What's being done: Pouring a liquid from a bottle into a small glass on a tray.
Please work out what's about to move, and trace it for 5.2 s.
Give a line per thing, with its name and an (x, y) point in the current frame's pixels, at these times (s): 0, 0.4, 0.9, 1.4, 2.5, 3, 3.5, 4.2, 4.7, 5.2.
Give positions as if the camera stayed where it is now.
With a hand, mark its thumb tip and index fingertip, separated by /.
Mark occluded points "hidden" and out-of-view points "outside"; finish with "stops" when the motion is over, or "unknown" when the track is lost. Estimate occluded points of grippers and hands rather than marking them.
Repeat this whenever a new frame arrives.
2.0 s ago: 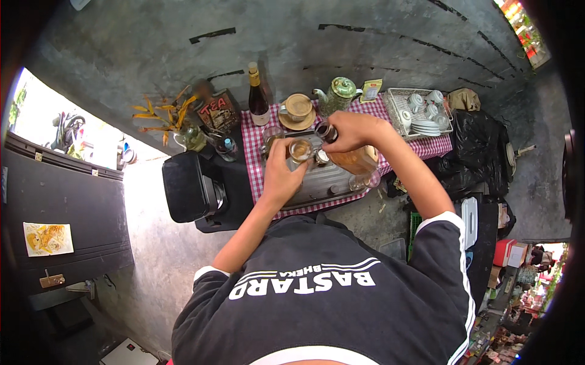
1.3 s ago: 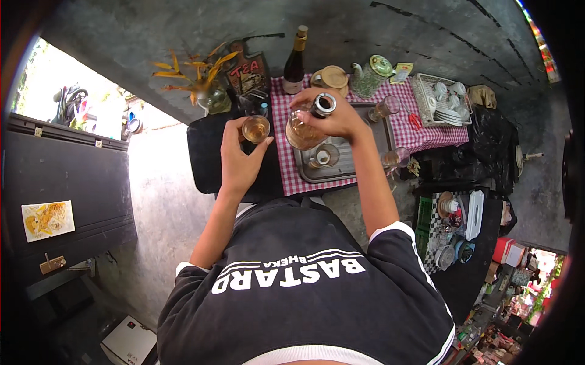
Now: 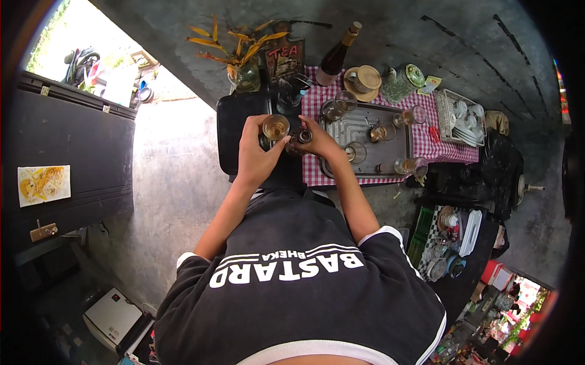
small clear shot glass: (274, 129) (298, 137) (362, 148) (411, 158) (425, 169) (424, 167) (427, 162) (431, 161) stops
tall glass mug with handle: (409, 167) (409, 167) (409, 167) (409, 167) (399, 163) (402, 161) (409, 159) (420, 162) stops
left hand: (284, 137)/(272, 119) (307, 147)/(296, 126) (365, 160)/(362, 138) (409, 167)/(409, 149) (390, 168)/(386, 164) (394, 165)/(389, 167) (401, 160)/(394, 163) (414, 162)/(405, 162) stops
right hand: (294, 145)/(300, 115) (321, 148)/(330, 117) (370, 167)/(372, 139) (412, 172)/(417, 148) (421, 177)/(426, 161) (422, 174)/(426, 160) (425, 169)/(429, 155) (430, 169)/(433, 154) stops

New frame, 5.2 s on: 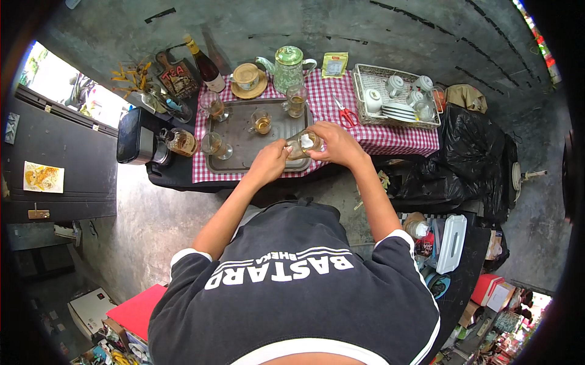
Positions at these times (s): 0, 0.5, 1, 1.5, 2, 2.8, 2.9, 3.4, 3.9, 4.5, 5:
small clear shot glass: (309, 141) (309, 137) (302, 132) (283, 124) (259, 116) (236, 105) (234, 104) (224, 106) (226, 111) (245, 112) (281, 111)
tall glass mug with handle: (296, 147) (295, 145) (289, 142) (272, 135) (253, 124) (236, 117) (235, 116) (228, 118) (233, 124) (245, 122) (275, 123)
left hand: (291, 147)/(284, 150) (289, 146)/(283, 149) (282, 142)/(279, 147) (264, 135)/(262, 141) (245, 127)/(246, 133) (226, 113)/(228, 125) (225, 112)/(227, 124) (219, 113)/(220, 124) (222, 117)/(225, 127) (231, 116)/(234, 129) (259, 123)/(263, 135)
right hand: (311, 151)/(310, 131) (310, 149)/(307, 129) (303, 144)/(299, 123) (282, 136)/(280, 115) (259, 127)/(258, 110) (239, 115)/(236, 97) (238, 114)/(234, 95) (230, 117)/(227, 97) (232, 122)/(228, 102) (253, 120)/(245, 101) (288, 121)/(278, 99)

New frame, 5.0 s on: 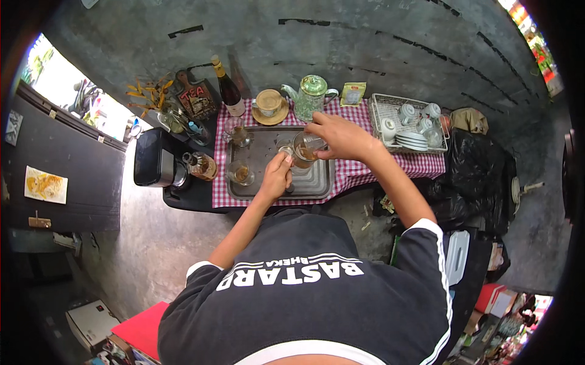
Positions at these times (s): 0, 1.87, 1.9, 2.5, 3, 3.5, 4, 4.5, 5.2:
small clear shot glass: (313, 143) (304, 198) (304, 197) (311, 191) (277, 184) (217, 172) (173, 162) (168, 156) (167, 155)
tall glass mug with handle: (303, 153) (316, 172) stops
left hand: (288, 154)/(291, 164) (300, 181)/(297, 178) (298, 180)/(295, 177) (303, 191)/(306, 185) (276, 195)/(275, 173) (217, 183)/(214, 163) (181, 171)/(176, 157) (175, 163)/(169, 150) (174, 162)/(166, 148)
right hand: (319, 153)/(309, 131) (305, 208)/(303, 190) (304, 207)/(302, 188) (308, 201)/(308, 182) (273, 193)/(277, 174) (214, 188)/(215, 155) (201, 182)/(216, 147) (210, 175)/(219, 148) (207, 174)/(219, 153)

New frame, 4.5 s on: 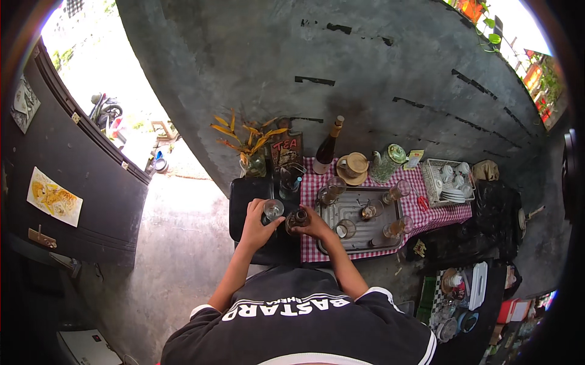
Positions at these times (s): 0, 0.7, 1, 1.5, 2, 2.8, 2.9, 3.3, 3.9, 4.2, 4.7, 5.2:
clear bottle of amber liquor: (297, 220) (297, 222) (296, 224) (298, 225) (297, 224) (295, 223) (295, 223) (294, 220) (310, 219) (337, 211) (373, 197) (398, 185)
small clear shot glass: (272, 210) (271, 209) (270, 211) (270, 213) (268, 212) (264, 209) (264, 209) (263, 208) (265, 206) (270, 206) (313, 198) (348, 194)
left hand: (282, 219)/(274, 203) (279, 218)/(270, 201) (278, 219)/(270, 203) (278, 220)/(270, 203) (278, 218)/(268, 203) (276, 217)/(266, 203) (275, 217)/(266, 203) (276, 215)/(265, 202) (277, 213)/(267, 201) (284, 214)/(274, 201) (327, 208)/(315, 192) (357, 205)/(350, 187)
right hand: (292, 230)/(300, 204) (291, 230)/(304, 209) (289, 232)/(305, 213) (287, 237)/(306, 212) (286, 237)/(305, 211) (284, 237)/(302, 211) (283, 236)/(301, 210) (283, 232)/(301, 210) (301, 235)/(314, 208) (336, 230)/(339, 194) (382, 211)/(366, 181) (398, 207)/(388, 170)

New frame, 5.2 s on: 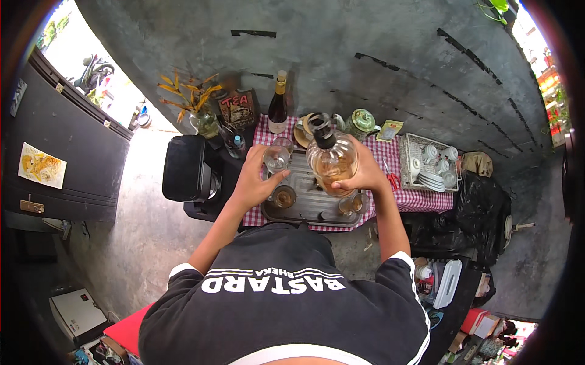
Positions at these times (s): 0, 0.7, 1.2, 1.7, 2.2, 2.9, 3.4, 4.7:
clear bottle of amber liquor: (332, 157) (337, 142) (342, 132) (345, 128) (347, 127) (350, 124) (354, 123) hidden
small clear shot glass: (276, 160) (283, 158) (288, 157) (292, 157) (293, 158) (296, 157) (299, 157) (300, 159)
left hand: (286, 173)/(280, 152) (293, 172)/(286, 147) (295, 173)/(286, 148) (299, 174)/(289, 147) (299, 174)/(290, 149) (302, 172)/(294, 147) (305, 173)/(297, 147) (308, 173)/(298, 151)
right hand: (333, 184)/(331, 137) (342, 160)/(348, 116) (342, 146)/(348, 108) (347, 143)/(350, 103) (349, 139)/(352, 103) (354, 136)/(357, 102) (359, 138)/(362, 100) unknown

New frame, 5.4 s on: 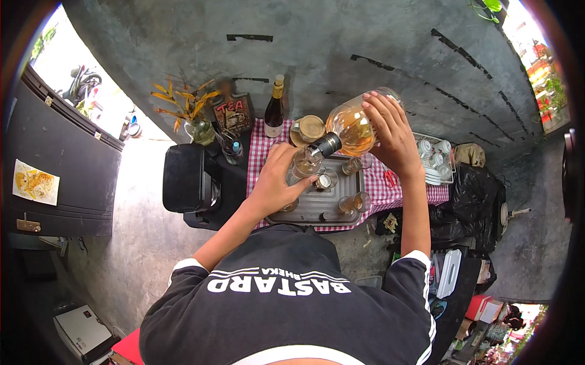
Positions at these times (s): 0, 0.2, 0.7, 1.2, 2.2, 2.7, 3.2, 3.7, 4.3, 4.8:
clear bottle of amber liquor: hidden hidden (356, 123) (358, 123) (350, 129) (315, 140) (257, 174) (250, 188) (246, 182) (250, 186)
small clear shot glass: (305, 164) (305, 164) (306, 163) (307, 162) (303, 160) (270, 166) (213, 175) (208, 179) stops
left hand: (314, 178)/(304, 157) (314, 178)/(304, 158) (314, 176)/(305, 155) (314, 176)/(305, 154) (313, 174)/(304, 150) (279, 179)/(269, 156) (226, 185)/(216, 168) (219, 189)/(211, 175) stops

